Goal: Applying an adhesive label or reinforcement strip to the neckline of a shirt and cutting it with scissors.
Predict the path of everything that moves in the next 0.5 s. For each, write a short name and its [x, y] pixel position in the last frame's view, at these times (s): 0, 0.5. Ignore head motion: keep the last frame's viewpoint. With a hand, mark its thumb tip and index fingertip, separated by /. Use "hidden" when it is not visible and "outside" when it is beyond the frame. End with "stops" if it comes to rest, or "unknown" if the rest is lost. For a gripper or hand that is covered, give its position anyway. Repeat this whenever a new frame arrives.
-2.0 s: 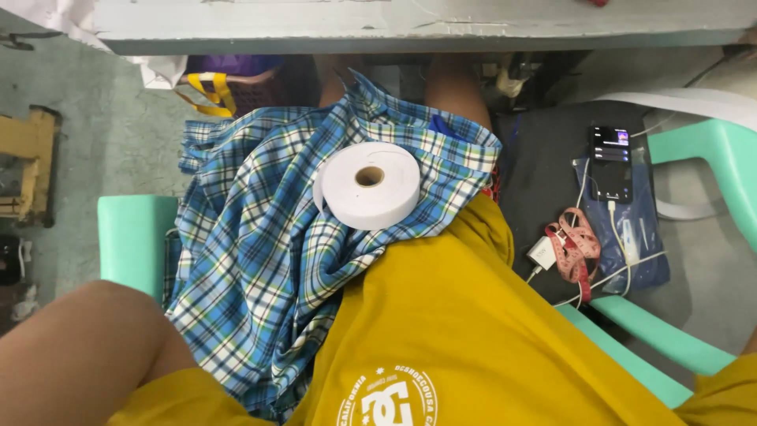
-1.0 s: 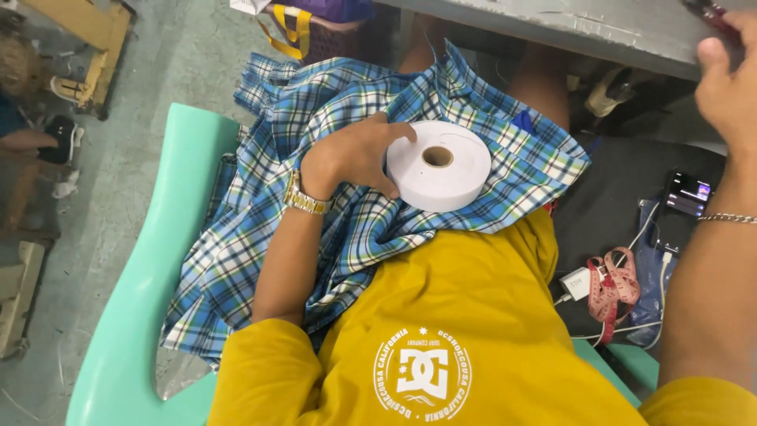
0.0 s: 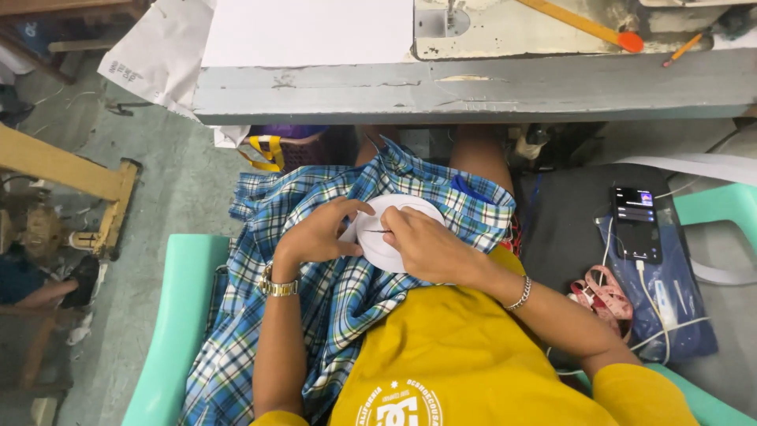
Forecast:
red thread snips: [386, 232] [377, 153]
left hand: [360, 250]/[373, 214] [396, 163]/[410, 153]
right hand: [386, 234]/[389, 237] [390, 195]/[380, 169]

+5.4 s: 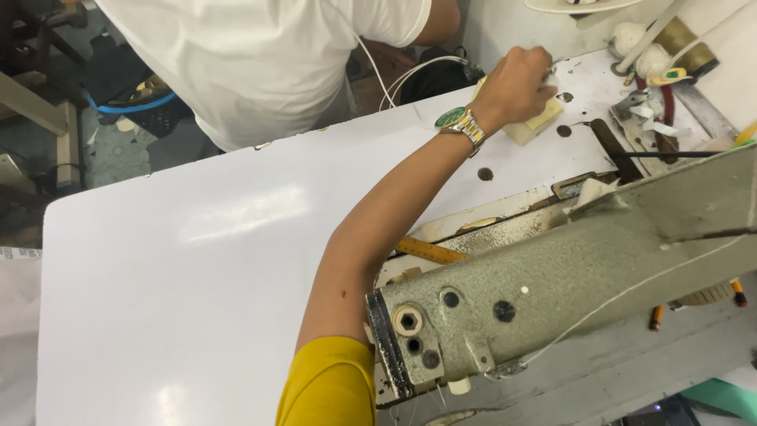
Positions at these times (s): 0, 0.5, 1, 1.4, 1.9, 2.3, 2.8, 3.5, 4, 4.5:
red thread snips: hidden hidden hidden hidden hidden [397, 140] [402, 167] [392, 170] [368, 185] [189, 366]
yellow outlet box with white plug: [535, 120] [539, 135] [540, 127] [537, 126] [536, 109] [609, 117] [604, 118] [559, 106] [553, 112] [553, 112]
left hand: [553, 92]/[539, 87] [554, 113]/[538, 91] [535, 106]/[531, 77] [513, 99]/[531, 76] [493, 71]/[510, 49] [416, 137]/[430, 145] [417, 172]/[424, 178] [410, 179]/[415, 184] [387, 190]/[392, 196] [233, 365]/[252, 335]

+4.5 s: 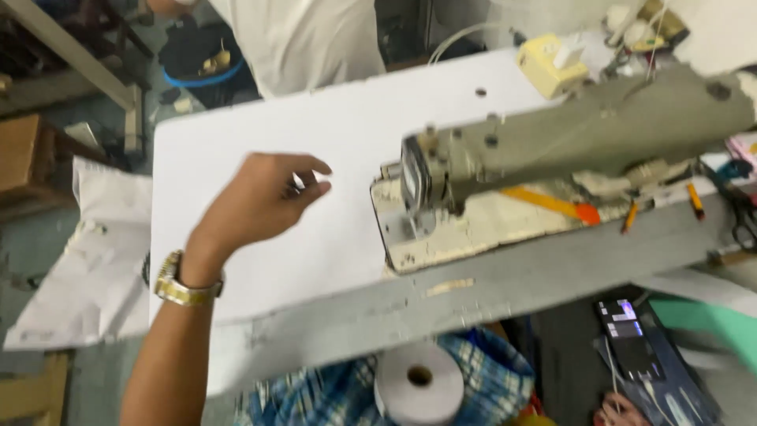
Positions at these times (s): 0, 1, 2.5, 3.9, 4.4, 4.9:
white tape roll: [419, 381] outside outside outside outside outside
red thread snips: [295, 187] outside outside hidden [611, 419] [611, 419]
left hand: [323, 189]/[333, 178] outside/[412, 424] outside outside outside outside

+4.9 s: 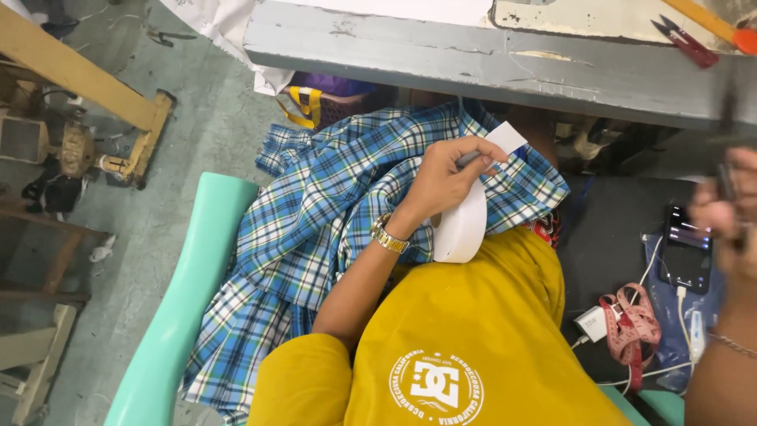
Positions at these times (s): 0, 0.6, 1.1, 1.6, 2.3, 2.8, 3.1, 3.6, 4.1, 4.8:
large black scissors: hidden [542, 205] [539, 207] [542, 206] [553, 149] [575, 95] [577, 106] [544, 193] [535, 201] [535, 196]
small white tape piece: hidden hidden hidden hidden [508, 146] [538, 128] [533, 150] [504, 152] stops
left hand: [487, 156]/[504, 157] [487, 164]/[504, 171] [490, 167]/[505, 175] [490, 174]/[510, 158] [490, 177]/[512, 143] [487, 173]/[501, 160] [514, 170]/[508, 147] [503, 159]/[506, 171] [499, 162]/[496, 173] [498, 163]/[495, 175]

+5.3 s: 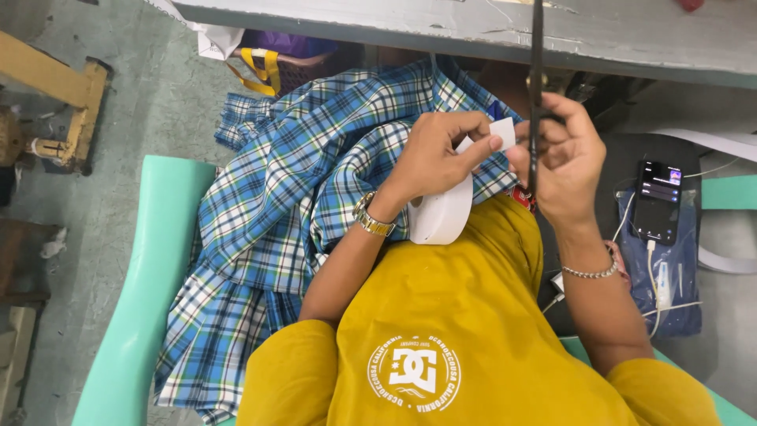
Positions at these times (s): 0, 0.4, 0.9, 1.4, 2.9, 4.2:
large black scissors: [536, 80] [638, 11] [525, 82] [537, 48] [525, 150] outside
small white tape piece: [503, 134] [612, 23] [625, 19] stops
left hand: [497, 136]/[490, 146] [503, 139]/[498, 110] [501, 140]/[484, 107] [468, 139]/[504, 127] [458, 139]/[491, 104] [448, 145]/[474, 161]
right hand: [509, 150]/[538, 98] [611, 22]/outside [503, 135]/[539, 90] [512, 113]/[548, 60] [543, 201]/[536, 156] [603, 30]/[656, 12]

